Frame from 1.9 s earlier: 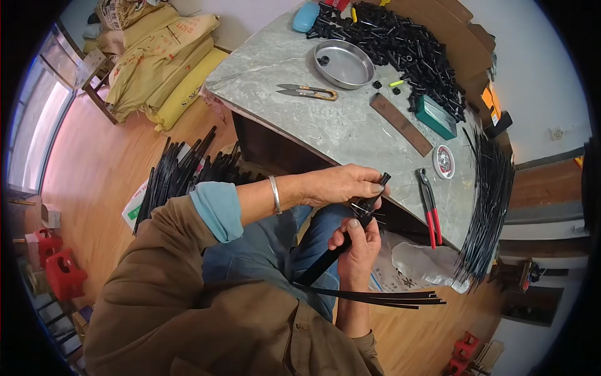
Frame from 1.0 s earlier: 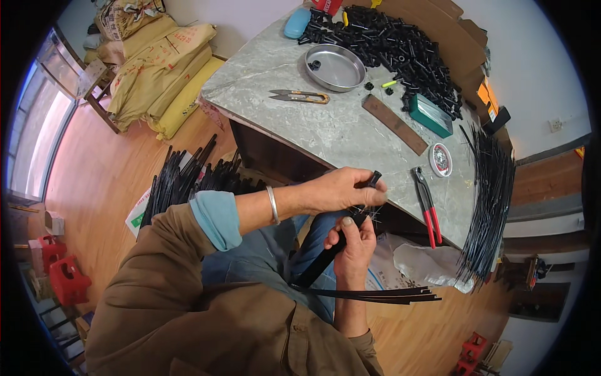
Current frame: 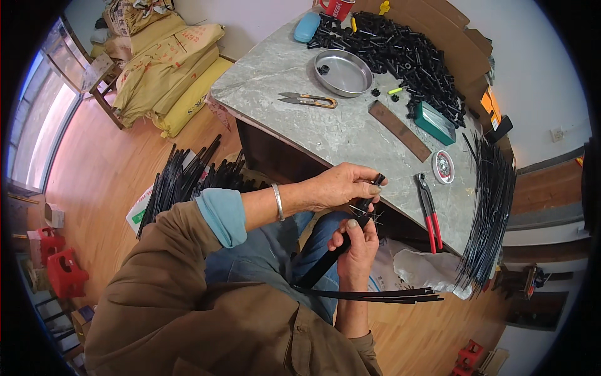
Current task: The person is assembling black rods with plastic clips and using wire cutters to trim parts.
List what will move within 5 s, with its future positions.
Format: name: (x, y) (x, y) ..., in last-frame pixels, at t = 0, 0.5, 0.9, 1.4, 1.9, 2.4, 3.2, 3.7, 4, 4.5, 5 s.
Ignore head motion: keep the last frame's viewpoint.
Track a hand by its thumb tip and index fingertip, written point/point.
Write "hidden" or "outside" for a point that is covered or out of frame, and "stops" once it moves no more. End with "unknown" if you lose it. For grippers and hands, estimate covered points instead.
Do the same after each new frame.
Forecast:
left hand: (379, 191)/(386, 186) (378, 186)/(386, 187) (375, 189)/(384, 190) (373, 189)/(380, 192) (373, 190)/(380, 194) (370, 189)/(378, 190) (359, 222)/(362, 206) (359, 234)/(370, 221) (360, 236)/(372, 226) (364, 225)/(375, 195) (370, 221)/(371, 202)
right hand: (352, 220)/(352, 218) (352, 220)/(352, 218) (352, 221)/(352, 220) (353, 221)/(351, 220) (355, 220)/(353, 219) (356, 222)/(352, 218) (351, 226)/(349, 219) (352, 239)/(343, 234) (356, 240)/(341, 228) (363, 225)/(358, 213) (362, 222)/(369, 209)

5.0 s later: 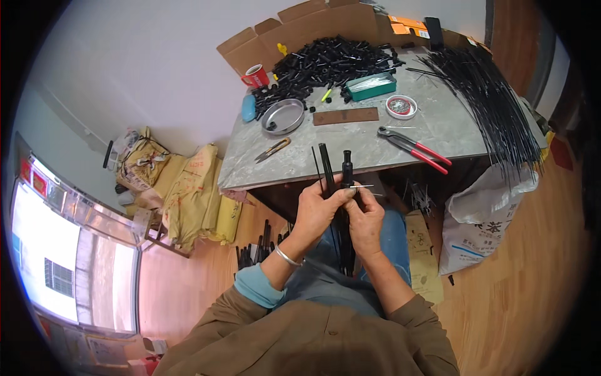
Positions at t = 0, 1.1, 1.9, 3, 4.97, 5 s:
black rod bundle with plastic hub: (342, 218) (345, 214) (329, 210) (323, 213) (319, 205) (322, 205)
left hand: (348, 189)/(345, 177) (345, 193)/(348, 184) (331, 185)/(335, 180) (322, 192)/(327, 185) (320, 185)/(330, 191) (321, 185)/(331, 191)
right hand: (345, 194)/(348, 183) (345, 203)/(353, 210) (330, 202)/(340, 212) (323, 204)/(335, 213) (342, 191)/(343, 193) (342, 186)/(343, 189)

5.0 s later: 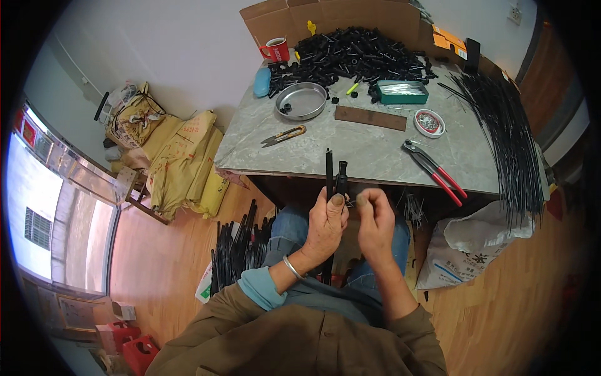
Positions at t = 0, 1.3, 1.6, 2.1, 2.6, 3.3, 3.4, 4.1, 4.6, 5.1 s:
black rod bundle with plastic hub: (332, 214) (333, 215) (332, 217) (333, 223) (328, 227) (329, 226) stops
red-handled wire cutters: (435, 170) (382, 225) (379, 229) (379, 260) (377, 268) (387, 249) (385, 253) (368, 265) (386, 244) (392, 220)
left hand: (338, 194)/(345, 200) (340, 191)/(345, 203) (342, 193)/(348, 202) (336, 206)/(351, 215) (336, 213)/(347, 218) (339, 216)/(349, 220) (338, 213)/(350, 220) (333, 208)/(348, 223) (338, 203)/(352, 215) (338, 195)/(350, 216)
right hand: (359, 199)/(358, 201) (395, 240)/(399, 227) (384, 248)/(395, 235) (387, 273)/(383, 272) (386, 284)/(383, 284) (394, 271)/(396, 261) (392, 271)/(392, 258) (363, 273)/(372, 293) (391, 256)/(402, 250) (418, 221)/(419, 209)

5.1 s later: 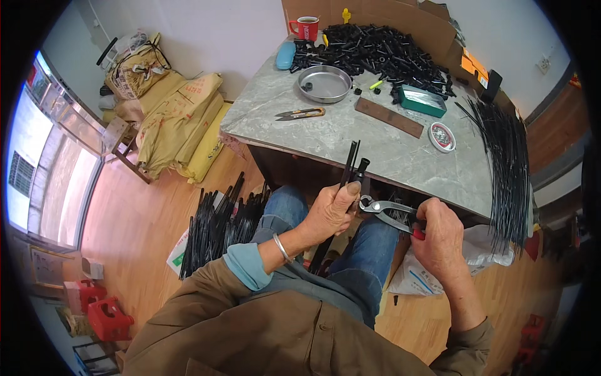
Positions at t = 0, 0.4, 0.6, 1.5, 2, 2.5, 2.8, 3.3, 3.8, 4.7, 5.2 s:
red-handled wire cutters: (401, 219) (390, 235) (395, 224) (386, 231) (378, 234) (383, 236) (383, 258) (386, 251) (389, 256) (390, 260) (382, 261)
left hand: (357, 184)/(358, 207) (357, 193)/(361, 225) (346, 191)/(353, 210) (366, 192)/(360, 202) (354, 180)/(350, 195) (345, 185)/(352, 201) (362, 200)/(361, 211) (362, 203)/(361, 211) (361, 204)/(363, 214) (362, 203)/(365, 216) (358, 199)/(362, 223)
right hand: (421, 225)/(427, 214) (390, 241)/(401, 234) (408, 237)/(412, 226) (395, 245)/(401, 238) (382, 253)/(385, 231) (390, 253)/(393, 240) (386, 292)/(387, 284) (393, 283)/(398, 272) (395, 294)/(395, 280) (398, 296)/(402, 292) (386, 275)/(368, 273)

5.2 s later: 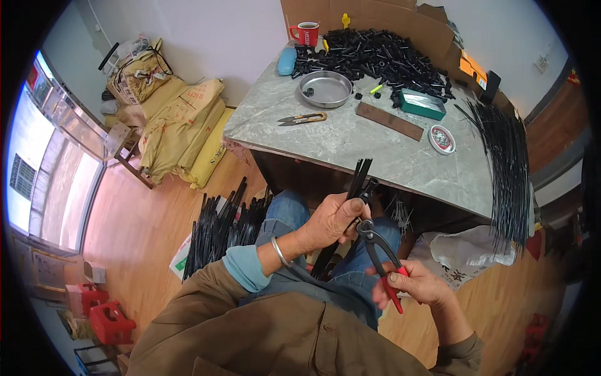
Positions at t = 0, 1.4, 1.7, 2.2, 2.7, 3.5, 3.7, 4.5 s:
black rod bundle with plastic hub: (344, 221) (342, 207) (336, 199) (334, 199) (342, 202) (338, 209) (344, 215) (330, 212)
red-handled wire cutters: (384, 262) (438, 124) (432, 126) (433, 130) (459, 125) (391, 180) (397, 179) (379, 190)
left hand: (360, 202)/(364, 225) (355, 176)/(362, 201) (349, 169)/(357, 194) (346, 170)/(355, 194) (357, 175)/(364, 197) (354, 188)/(361, 187) (361, 198)/(365, 196) (342, 180)/(358, 177)
right hand: (388, 276)/(370, 274) (443, 136)/(448, 137) (436, 134)/(442, 136) (438, 137)/(443, 139) (450, 131)/(451, 139) (371, 179)/(359, 187) (374, 176)/(364, 185) (358, 197)/(353, 205)

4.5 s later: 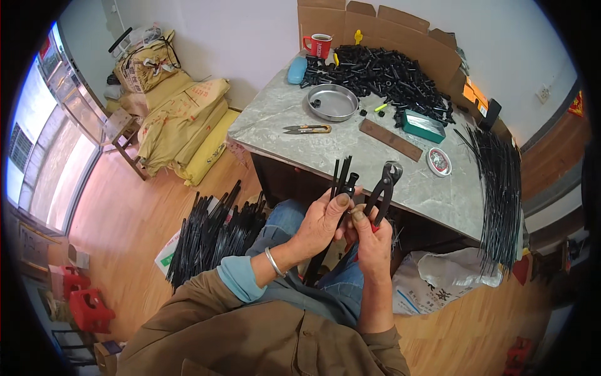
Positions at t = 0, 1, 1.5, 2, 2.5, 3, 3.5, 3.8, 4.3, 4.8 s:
black rod bundle with plastic hub: (330, 223) (332, 222) (324, 215) (335, 225) (332, 222) (333, 224) (332, 216) (310, 202) (304, 187) (380, 241)
red-handled wire cutters: (378, 206) (375, 205) (373, 249) (370, 259) (356, 260) (376, 257) (380, 229) (395, 181) (402, 177) (402, 177)
left hand: (345, 193)/(359, 192) (349, 193)/(359, 193) (339, 179)/(353, 208) (357, 193)/(360, 223) (351, 190)/(355, 219) (352, 190)/(356, 219) (354, 185)/(353, 203) (336, 162)/(329, 177) (220, 116)/(235, 129) (385, 250)/(386, 224)
right hand: (358, 211)/(352, 218) (356, 208)/(351, 213) (374, 255)/(369, 245) (369, 273)/(360, 259) (352, 271)/(342, 271) (374, 270)/(367, 262) (380, 246)/(386, 226) (390, 191)/(403, 181) (346, 265)/(340, 251) (383, 232)/(382, 233)

